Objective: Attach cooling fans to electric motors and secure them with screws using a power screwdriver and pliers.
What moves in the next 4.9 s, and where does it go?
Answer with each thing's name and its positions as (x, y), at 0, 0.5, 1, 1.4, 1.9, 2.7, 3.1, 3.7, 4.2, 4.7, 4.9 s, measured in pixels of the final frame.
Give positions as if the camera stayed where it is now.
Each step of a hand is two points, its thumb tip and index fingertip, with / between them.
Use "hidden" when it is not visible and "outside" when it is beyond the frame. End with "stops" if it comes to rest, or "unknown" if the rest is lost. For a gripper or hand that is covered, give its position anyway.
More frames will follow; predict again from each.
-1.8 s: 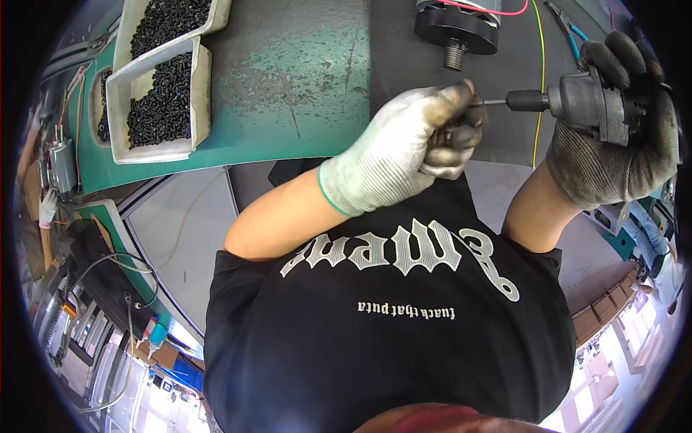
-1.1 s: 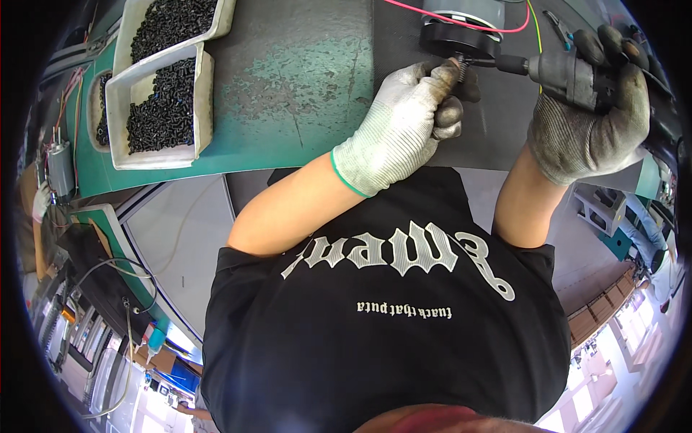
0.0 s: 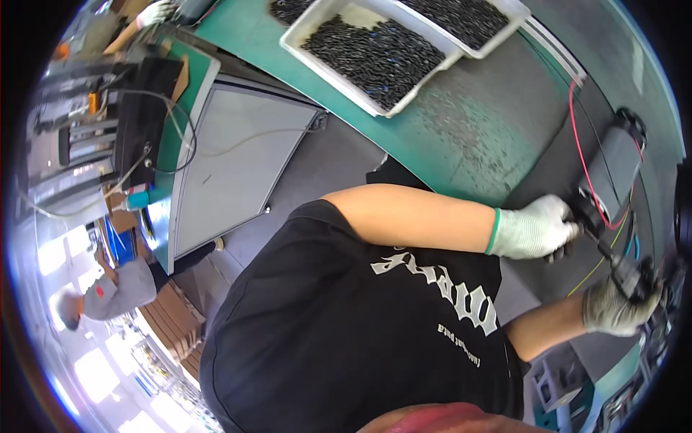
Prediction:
black and gray pneumatic screwdriver: (634, 279) (637, 330) (648, 327) (656, 311) stops
blue-handled circlip pliers: (633, 238) (633, 238) (633, 238) (633, 238) (644, 249) stops
left hand: (581, 233)/(570, 244) outside outside outside outside outside outside outside outside outside outside
right hand: (651, 304)/(661, 287) (648, 316)/(647, 323) (652, 304)/(658, 326) (628, 237)/(641, 231) (638, 242)/(645, 244) (636, 244)/(644, 246) (635, 243)/(644, 245) stops

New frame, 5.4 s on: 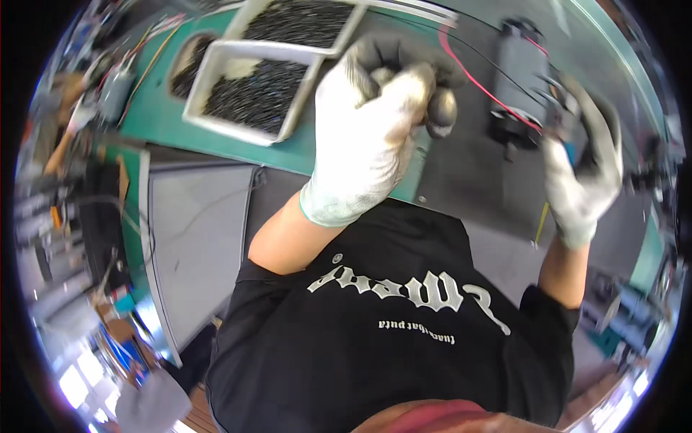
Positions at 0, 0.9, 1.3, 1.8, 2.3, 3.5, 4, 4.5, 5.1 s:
blue-handled circlip pliers: (569, 121) (557, 131) (563, 131) (560, 124) (563, 93) (603, 131) (594, 132) (583, 133) (583, 133)
gray electric motor with wires: (520, 81) (520, 81) (520, 81) (520, 81) (515, 90) (614, 177) (576, 113) (583, 24) (594, 42)
left hand: (412, 72)/(417, 58) (502, 89)/(498, 75) (510, 83)/(511, 82) (525, 89)/(522, 84) (544, 52)/(514, 39) (556, 252)/(629, 155) (565, 313)/(606, 243) (151, 105)/(142, 98) (151, 59)/(150, 59)
right hand: (563, 129)/(577, 90) (556, 139)/(569, 89) (562, 146)/(580, 97) (569, 141)/(579, 97) (568, 94)/(559, 86) (603, 139)/(615, 127) (615, 103)/(598, 83) (572, 18)/(581, 26) (547, 68)/(553, 59)

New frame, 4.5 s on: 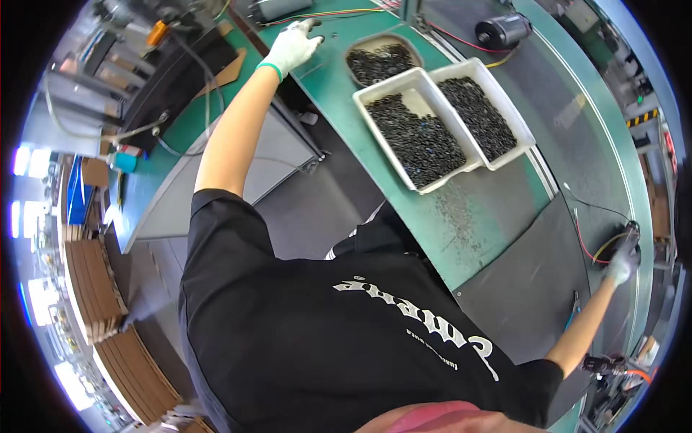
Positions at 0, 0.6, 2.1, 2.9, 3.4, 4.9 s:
black and gray pneumatic screwdriver: (605, 366) (605, 366) (605, 366) (605, 366) (605, 366) (587, 298)
gray electric motor with wires: (629, 240) (625, 262) stops
gray electric motor with wires: (503, 30) hidden (515, 34) (579, 113) (564, 245) (563, 257)
left hand: (316, 40)/(313, 26) (353, 9)/(349, 6) (353, 37)/(340, 24) (348, 39)/(334, 27) (473, 96)/(466, 81) (541, 275)/(543, 275)
right hand: (625, 231)/(627, 239) (583, 256)/(592, 252) (490, 14)/(489, 23) (598, 132)/(594, 142) (525, 279)/(523, 294) (605, 320)/(625, 291)

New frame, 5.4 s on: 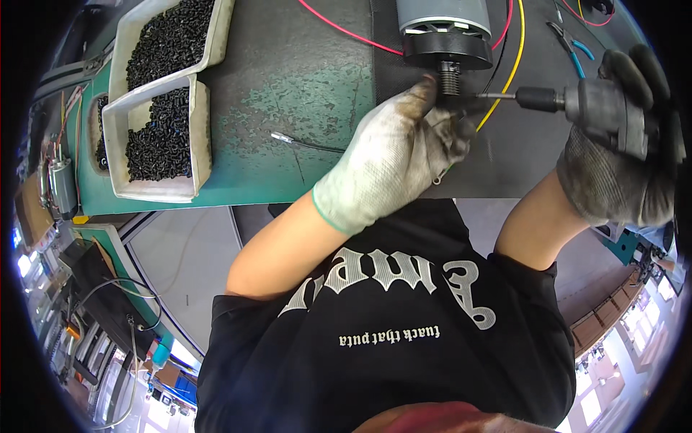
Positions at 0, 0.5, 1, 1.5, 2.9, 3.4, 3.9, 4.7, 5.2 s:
black and gray pneumatic screwdriver: (633, 136) (615, 105) (615, 113) (625, 124) hidden (615, 125) (612, 136) (643, 194) (633, 187)
gray electric motor with wires: (444, 17) (475, 29) (495, 38) (495, 24) outside stops
left hand: (426, 79)/(458, 101) (478, 87)/(494, 94) (508, 108)/(491, 102) (503, 97)/(507, 108) (492, 113)/(480, 105) (204, 109)/(188, 100) (141, 111)/(126, 108) (476, 118)/(509, 125) (483, 121)/(505, 124)

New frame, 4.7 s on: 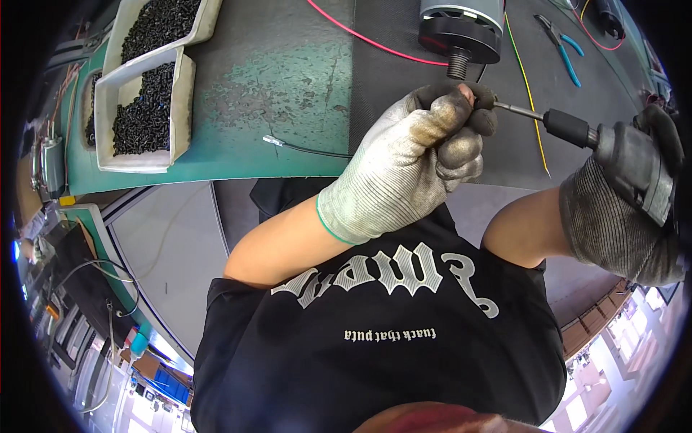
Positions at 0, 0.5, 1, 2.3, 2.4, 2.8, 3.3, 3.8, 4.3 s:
black and gray pneumatic screwdriver: (636, 171) (621, 157) hidden (563, 63) (559, 65) (605, 76) (650, 123) (650, 85) (650, 85)
gray electric motor with wires: (462, 15) (462, 15) (462, 15) (459, 13) (459, 13) outside (463, 4) outside outside
left hand: (450, 83)/(486, 94) (459, 88)/(483, 95) (500, 120)/(479, 114) (469, 66)/(473, 81) (468, 64)/(473, 80) (475, 74)/(468, 88) (461, 87)/(441, 70) (100, 131)/(100, 129) (93, 102)/(91, 99)

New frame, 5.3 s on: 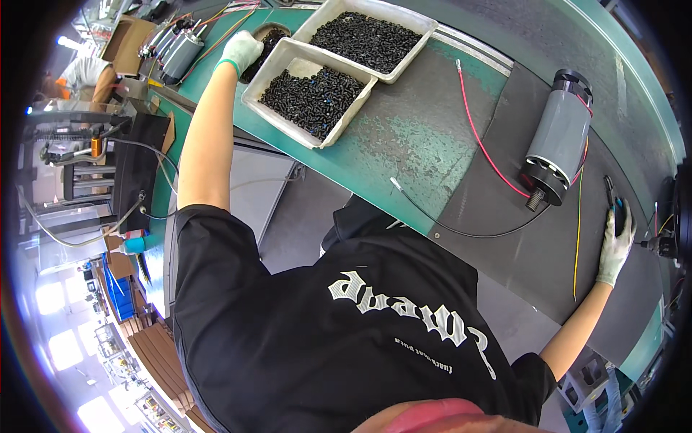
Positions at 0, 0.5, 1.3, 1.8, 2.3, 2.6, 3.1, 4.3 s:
blue-handled circlip pliers: (615, 205) (615, 205) (615, 205) (615, 205) (615, 205) (648, 221) (661, 171) (647, 189)
small black retaining ring: hidden hidden hidden hidden hidden hidden (645, 126) (611, 131)
left hand: (255, 44)/(249, 44) (256, 43)/(248, 44) (241, 35)/(245, 31) (240, 41)/(243, 36) (239, 31)/(242, 24) (354, 21)/(350, 15) unknown

